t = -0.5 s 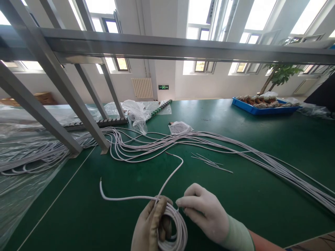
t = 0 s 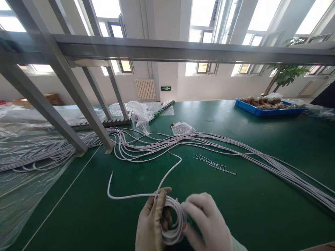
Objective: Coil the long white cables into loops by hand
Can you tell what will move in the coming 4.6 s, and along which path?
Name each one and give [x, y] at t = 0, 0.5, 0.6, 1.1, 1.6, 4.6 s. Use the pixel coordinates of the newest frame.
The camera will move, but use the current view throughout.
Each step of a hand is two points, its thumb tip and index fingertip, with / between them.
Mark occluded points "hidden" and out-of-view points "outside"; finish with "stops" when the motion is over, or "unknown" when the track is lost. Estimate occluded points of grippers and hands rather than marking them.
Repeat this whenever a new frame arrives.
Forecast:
coiled white cable: [172, 220] [175, 205] [177, 203] [173, 208] [168, 209] [177, 223]
right hand: [181, 221]/[177, 213] [182, 213]/[175, 207] [182, 212]/[176, 205] [173, 211]/[170, 207] [172, 219]/[167, 205] [207, 194]/[199, 196]

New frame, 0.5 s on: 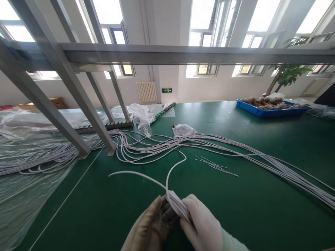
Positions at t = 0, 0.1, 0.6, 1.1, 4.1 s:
coiled white cable: [177, 208] [179, 206] [174, 211] [170, 212] [179, 226]
right hand: [184, 216]/[177, 210] [183, 215]/[178, 208] [175, 213]/[172, 210] [174, 222]/[169, 208] [209, 197]/[201, 199]

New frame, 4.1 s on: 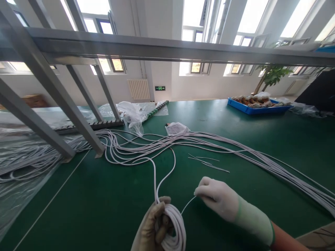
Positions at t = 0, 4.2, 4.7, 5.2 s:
thin white twist tie: [188, 203] [178, 218] [179, 213] [182, 221]
right hand: [201, 194]/[194, 197] [181, 216]/[181, 218] [181, 215]/[182, 220] [182, 215]/[184, 213]

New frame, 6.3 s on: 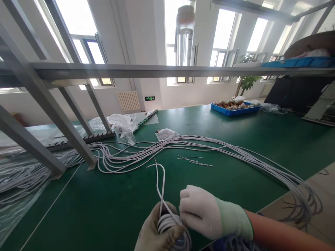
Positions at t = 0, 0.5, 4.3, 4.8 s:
coiled white cable: [173, 229] outside outside hidden
thin white twist tie: [178, 214] [183, 237] hidden hidden
left hand: [183, 221]/[178, 212] [181, 250]/[175, 232] unknown
right hand: [179, 215]/[188, 221] [185, 246]/[178, 233] outside unknown

